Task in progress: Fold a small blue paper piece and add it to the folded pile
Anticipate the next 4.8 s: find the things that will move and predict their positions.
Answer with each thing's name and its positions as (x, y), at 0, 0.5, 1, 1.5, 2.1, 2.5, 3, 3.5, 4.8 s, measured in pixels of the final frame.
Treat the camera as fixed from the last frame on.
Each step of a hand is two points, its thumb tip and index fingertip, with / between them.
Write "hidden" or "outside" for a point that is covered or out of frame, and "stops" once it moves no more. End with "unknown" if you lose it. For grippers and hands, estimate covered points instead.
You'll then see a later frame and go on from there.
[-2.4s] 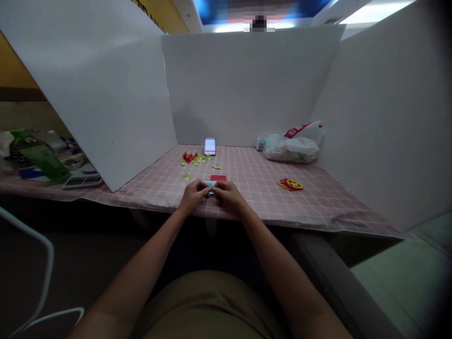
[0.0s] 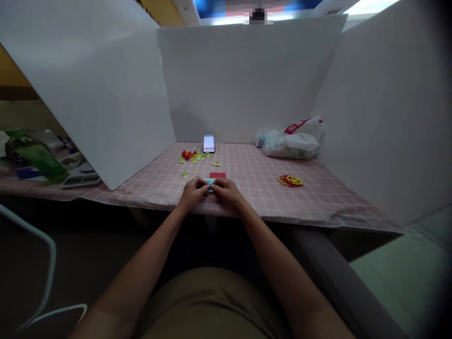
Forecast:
left hand: (211, 187)/(206, 187) (211, 186)/(206, 187) (210, 186)/(206, 187) (210, 186)/(205, 187) (210, 185)/(206, 187) (209, 185)/(205, 187) (206, 181)/(202, 179) (209, 182)/(207, 186) (212, 185)/(208, 189)

